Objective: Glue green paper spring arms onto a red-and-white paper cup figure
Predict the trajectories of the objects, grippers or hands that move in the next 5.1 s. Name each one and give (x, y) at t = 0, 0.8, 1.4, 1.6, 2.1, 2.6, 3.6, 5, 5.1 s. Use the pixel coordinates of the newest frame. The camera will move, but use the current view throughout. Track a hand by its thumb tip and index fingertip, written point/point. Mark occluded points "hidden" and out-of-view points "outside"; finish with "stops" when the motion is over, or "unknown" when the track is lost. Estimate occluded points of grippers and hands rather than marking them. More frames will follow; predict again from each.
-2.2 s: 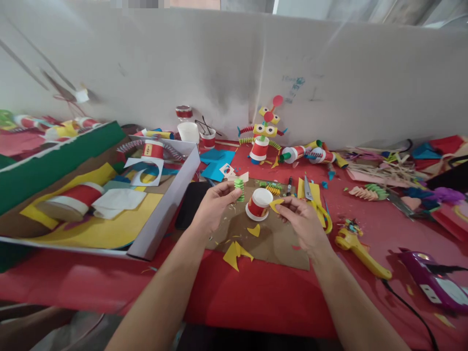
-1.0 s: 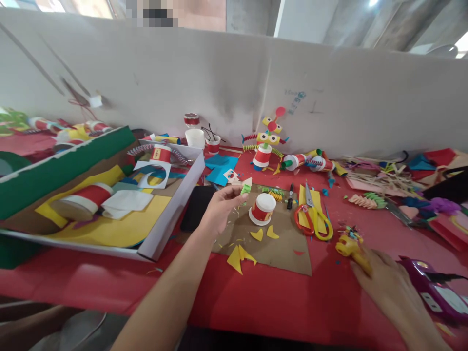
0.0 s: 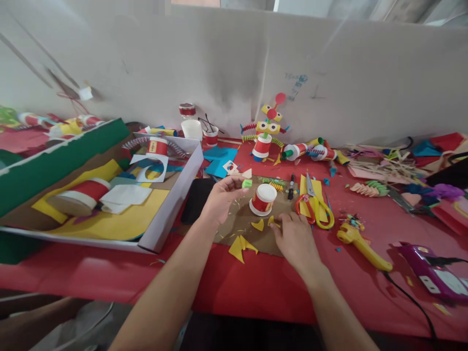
green paper spring: (246, 183) (245, 182) (250, 204) (258, 228) (266, 237) (266, 242) (259, 237) stops
small yellow paper cutout: (272, 221) (275, 222) (276, 229) (280, 225) (285, 251) (282, 254) (292, 231) hidden hidden
yellow hot glue gun: (361, 245) (361, 245) (361, 245) (361, 245) (361, 245) (361, 245) (361, 245) (326, 260) (320, 260)
left hand: (251, 190)/(245, 182) (249, 187)/(244, 181) (257, 213)/(250, 203) (266, 231)/(262, 224) (273, 245)/(267, 233) (276, 249)/(267, 235) (266, 243)/(262, 231) stops
right hand: (274, 223)/(277, 222) (281, 226)/(277, 225) (280, 229)/(278, 231) (282, 226)/(281, 224) (287, 250)/(282, 246) (282, 251)/(279, 248) (290, 232)/(288, 227) (318, 280)/(316, 287) (314, 280)/(310, 280)

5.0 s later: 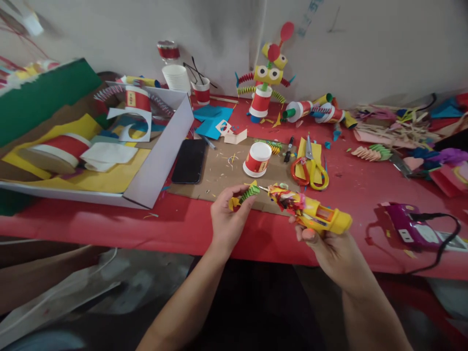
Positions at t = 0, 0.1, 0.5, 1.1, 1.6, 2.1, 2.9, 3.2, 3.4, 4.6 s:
green paper spring: (249, 193) (248, 194) (249, 194) (246, 193) (245, 192) (243, 188) (233, 136) (235, 135) (237, 138) (247, 151)
small yellow paper cutout: hidden hidden (277, 187) (277, 187) (277, 187) (277, 187) (273, 189) (269, 125) (261, 129) (259, 136)
yellow hot glue gun: (311, 210) (305, 210) (302, 209) (300, 210) (306, 211) (340, 195) (344, 203) stops
left hand: (254, 197)/(249, 187) (253, 197)/(249, 188) (253, 198)/(249, 189) (251, 198)/(246, 190) (249, 196)/(243, 188) (246, 193)/(238, 184) (237, 138)/(232, 133) (237, 142)/(233, 135) (240, 143)/(238, 136) (247, 158)/(253, 143)
right hand: (301, 226)/(298, 234) (297, 227)/(293, 229) (292, 224)/(287, 225) (291, 224)/(286, 226) (300, 224)/(298, 227) (334, 198)/(336, 181) (278, 194)/(277, 193) (273, 146)/(277, 142) (270, 146)/(270, 146) (263, 165)/(256, 153)

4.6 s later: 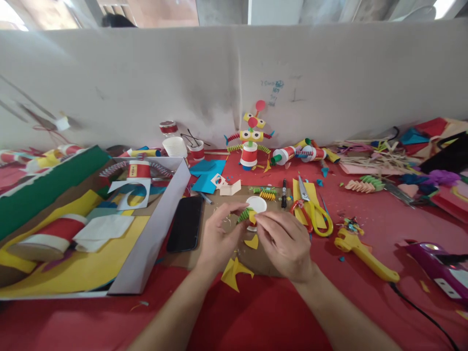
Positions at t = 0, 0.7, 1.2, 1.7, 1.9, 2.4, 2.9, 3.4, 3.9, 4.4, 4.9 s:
green paper spring: (245, 214) (246, 219) (244, 222) (244, 215) (234, 209) (217, 207) (220, 223) (223, 225) (219, 220) (223, 213) (239, 220)
small yellow paper cutout: (253, 216) (253, 219) (249, 221) (239, 207) (233, 202) (230, 205) (229, 228) (229, 228) (230, 227) (234, 214) (246, 220)
left hand: (247, 221)/(250, 207) (248, 224)/(249, 213) (251, 223)/(242, 207) (241, 214)/(238, 204) (233, 205)/(230, 204) (225, 212)/(225, 204) (218, 229)/(229, 224) (219, 230)/(229, 225) (222, 226)/(229, 221) (234, 219)/(231, 209) (247, 225)/(247, 215)
right hand: (263, 227)/(254, 219) (261, 224)/(256, 213) (259, 228)/(257, 213) (266, 216)/(270, 216) (276, 205)/(276, 210) (277, 202)/(279, 189) (264, 211)/(267, 196) (265, 210)/(268, 196) (273, 204)/(274, 194) (258, 221)/(258, 212) (251, 227)/(254, 219)

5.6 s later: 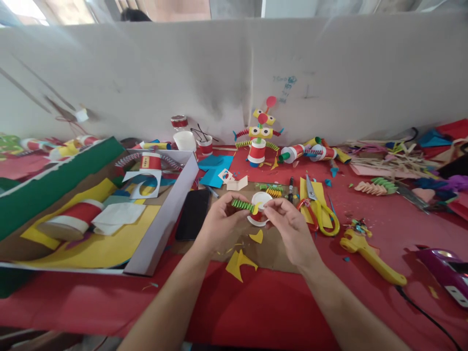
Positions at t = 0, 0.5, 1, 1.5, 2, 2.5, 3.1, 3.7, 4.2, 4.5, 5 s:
right hand: (266, 208)/(265, 209) (262, 209)/(263, 215) (261, 212)/(261, 216) (262, 212)/(264, 215) (260, 213)/(261, 215) (261, 212)/(265, 212) (287, 199)/(282, 203) (264, 214)/(262, 209) (262, 215)/(262, 211) stops

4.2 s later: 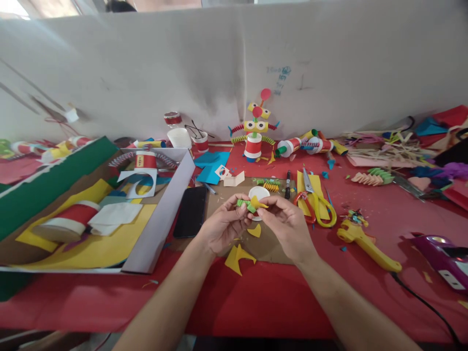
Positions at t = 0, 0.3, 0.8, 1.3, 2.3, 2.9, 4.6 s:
green paper spring: (246, 205) (246, 206) (247, 204) (246, 204) (231, 190) (232, 206) (271, 239)
small yellow paper cutout: (257, 203) (259, 204) (258, 202) (256, 200) (244, 184) (243, 206) (285, 249)
left hand: (249, 207)/(247, 200) (253, 209)/(249, 203) (250, 208)/(248, 201) (249, 208)/(246, 200) (237, 197)/(232, 188) (234, 207)/(233, 198) (255, 234)/(258, 231)
right hand: (258, 209)/(258, 205) (256, 210)/(258, 206) (256, 210)/(257, 205) (256, 210)/(259, 200) (285, 200)/(284, 199) (291, 193)/(290, 190) unknown

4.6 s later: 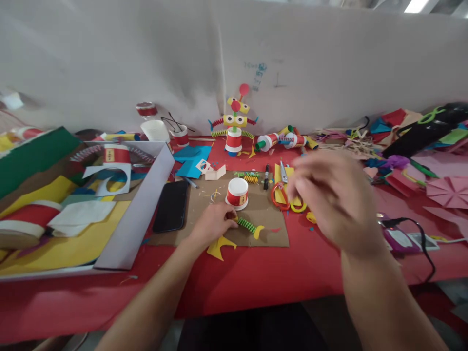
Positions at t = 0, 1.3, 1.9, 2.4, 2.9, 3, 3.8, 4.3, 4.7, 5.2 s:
green paper spring: (252, 175) (256, 180) (246, 181) (240, 188) (238, 186) (238, 186) (223, 175) (215, 174) (213, 174) (207, 174)
left hand: (235, 224)/(237, 222) (223, 202)/(220, 194) (242, 193)/(242, 171) (244, 193)/(240, 181) (244, 191)/(237, 183) (244, 191)/(237, 183) (230, 182)/(220, 174) (214, 176)/(209, 170) (215, 177)/(215, 166) (207, 174)/(201, 170)

